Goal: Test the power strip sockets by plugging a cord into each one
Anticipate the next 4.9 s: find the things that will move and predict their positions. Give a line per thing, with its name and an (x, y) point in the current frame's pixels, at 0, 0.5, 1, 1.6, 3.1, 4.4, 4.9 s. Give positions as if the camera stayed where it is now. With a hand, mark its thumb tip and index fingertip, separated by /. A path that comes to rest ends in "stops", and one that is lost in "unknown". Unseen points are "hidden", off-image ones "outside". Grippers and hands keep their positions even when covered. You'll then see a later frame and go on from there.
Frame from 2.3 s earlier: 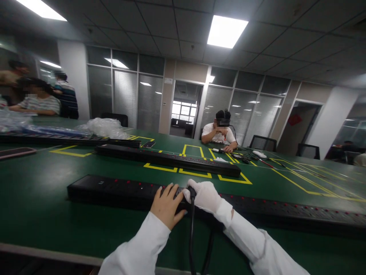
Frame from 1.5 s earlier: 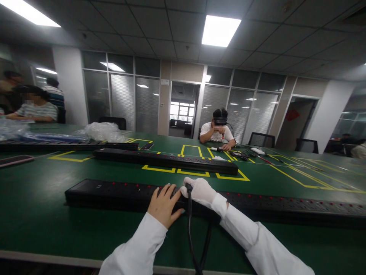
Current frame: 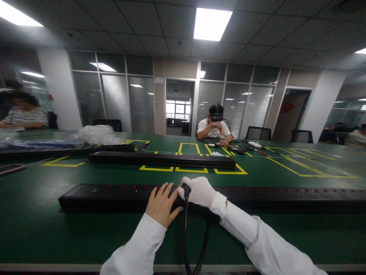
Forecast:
black power cord with plug: (186, 190) (187, 188) (187, 190) (191, 185) (198, 180) (200, 187) (198, 190)
right hand: (181, 188)/(184, 184) (182, 187)/(184, 183) (181, 189)/(184, 183) (184, 184)/(185, 184) (189, 178)/(190, 183) (195, 185)/(197, 184) (192, 188)/(195, 187)

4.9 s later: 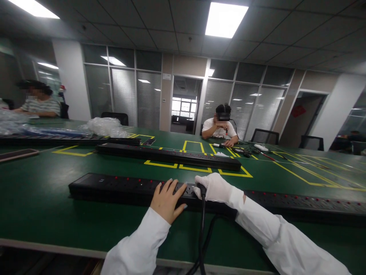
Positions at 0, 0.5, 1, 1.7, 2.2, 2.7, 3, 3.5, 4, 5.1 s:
black power cord with plug: (202, 189) (201, 191) (201, 191) (183, 190) (185, 191) (186, 189) (186, 190) (186, 191) (187, 185) (186, 191)
long black power strip with red lights: (230, 202) (229, 202) (229, 203) (213, 200) stops
right hand: (197, 187)/(199, 187) (196, 185)/(199, 185) (196, 182)/(200, 184) (180, 181)/(185, 183) (181, 184)/(185, 184) (181, 183)/(186, 184) (181, 184)/(186, 184) (182, 185)/(187, 185) (183, 181)/(187, 181) (181, 184)/(186, 184)

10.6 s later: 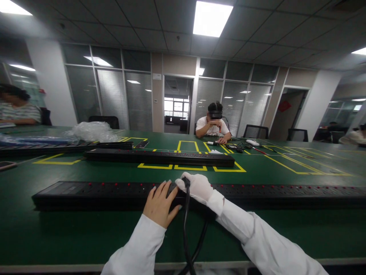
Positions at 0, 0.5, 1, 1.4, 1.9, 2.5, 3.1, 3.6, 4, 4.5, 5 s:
black power cord with plug: (187, 183) (184, 189) (187, 186) (213, 174) (198, 185) (194, 191) (193, 190) (193, 190) (193, 191) (194, 194) (194, 195)
left hand: (176, 202)/(178, 187) (175, 203)/(177, 188) (176, 202)/(178, 187) (176, 203)/(179, 185) (176, 203)/(179, 186) (188, 204)/(186, 184) (185, 205)/(187, 186) stops
right hand: (178, 181)/(183, 180) (175, 187)/(183, 182) (179, 183)/(184, 180) (202, 171)/(202, 178) (190, 185)/(193, 182) (188, 189)/(192, 186) (189, 190)/(191, 186) (189, 189)/(192, 186) (190, 190)/(192, 186) (189, 191)/(192, 188) (190, 187)/(194, 187)

